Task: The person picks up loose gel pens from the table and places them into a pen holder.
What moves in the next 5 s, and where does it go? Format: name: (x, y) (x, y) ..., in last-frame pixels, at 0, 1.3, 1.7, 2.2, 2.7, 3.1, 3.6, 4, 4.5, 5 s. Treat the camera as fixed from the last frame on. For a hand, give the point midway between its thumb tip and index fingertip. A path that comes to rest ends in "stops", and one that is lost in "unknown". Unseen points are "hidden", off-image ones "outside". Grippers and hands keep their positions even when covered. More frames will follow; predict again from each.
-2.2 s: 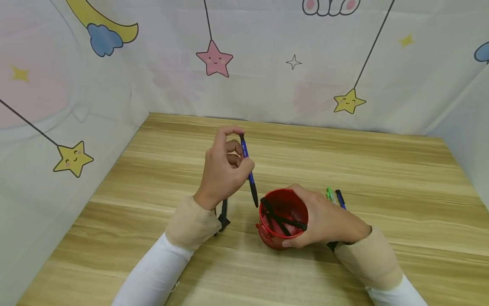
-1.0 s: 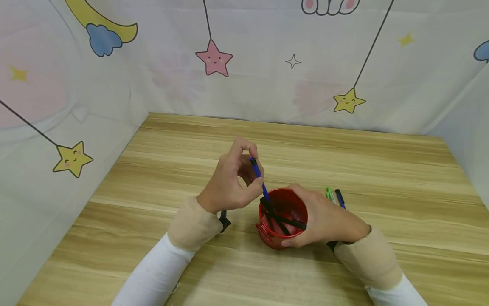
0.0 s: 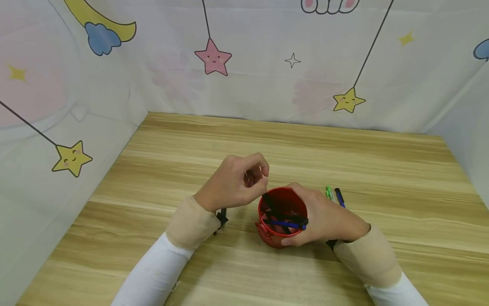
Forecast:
left hand: (259, 178) (255, 174) (255, 174) (254, 174) (250, 175) (247, 176) (244, 177) (244, 178) (237, 179) (234, 181)

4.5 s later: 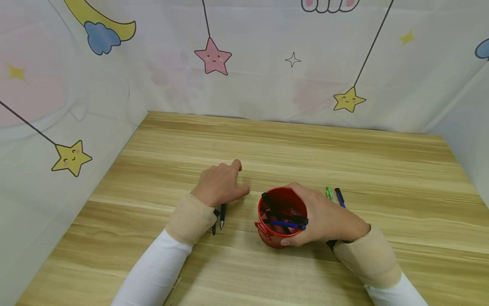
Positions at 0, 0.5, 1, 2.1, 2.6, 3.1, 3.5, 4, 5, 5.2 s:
black gel pen with silver tip: (223, 208) (223, 208) (223, 208) (224, 207) (226, 204) (228, 202) (229, 201) (231, 199) (234, 197) (234, 197)
left hand: (237, 179) (234, 181) (226, 184) (225, 186) (232, 180) (235, 178) (235, 177) (238, 175) stops

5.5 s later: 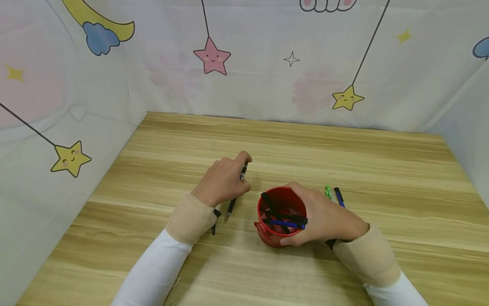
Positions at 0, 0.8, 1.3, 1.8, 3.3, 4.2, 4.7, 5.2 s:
black gel pen with silver tip: (236, 193) (242, 186) (245, 183) (250, 176) (253, 167) (270, 177) (274, 187) (285, 213)
left hand: (241, 172) (247, 167) (249, 165) (252, 160) (246, 146) (260, 158) (270, 165) (279, 186)

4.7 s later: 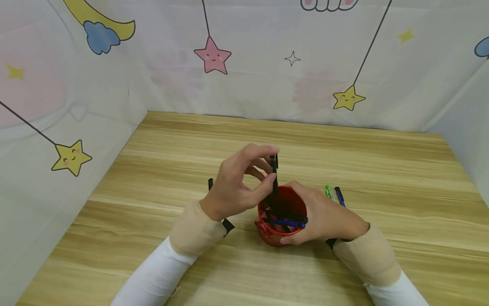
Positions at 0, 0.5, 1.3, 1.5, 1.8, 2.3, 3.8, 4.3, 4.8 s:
black gel pen with silver tip: (275, 186) (286, 213) stops
left hand: (270, 164) (279, 186) (269, 172) (267, 170) (263, 167) (257, 166) (248, 168) (241, 171) (235, 174)

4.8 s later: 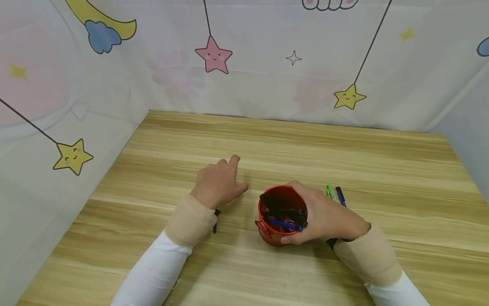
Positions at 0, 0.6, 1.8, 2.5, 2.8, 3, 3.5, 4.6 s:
all-black gel pen: (215, 229) (215, 229) (216, 209) (217, 205) (218, 204) (217, 204) (219, 202) (229, 189)
left hand: (236, 174) (227, 178) (215, 183) (219, 182) (221, 181) (222, 180) (226, 176) (233, 168)

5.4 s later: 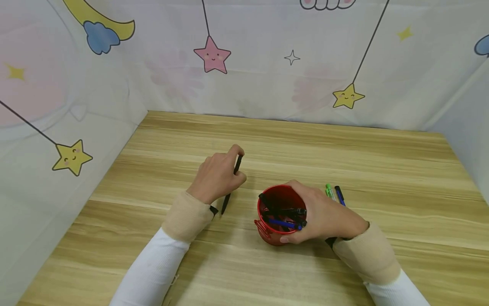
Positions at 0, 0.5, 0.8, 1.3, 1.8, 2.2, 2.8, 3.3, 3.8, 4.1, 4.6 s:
all-black gel pen: (231, 184) (237, 179) (240, 178) (244, 175) (248, 171) (251, 166) (250, 162) (251, 159) (252, 156) (256, 159) (266, 170)
left hand: (235, 165) (240, 160) (242, 157) (247, 154) (251, 151) (251, 147) (249, 142) (245, 138) (241, 136) (246, 140) (257, 150)

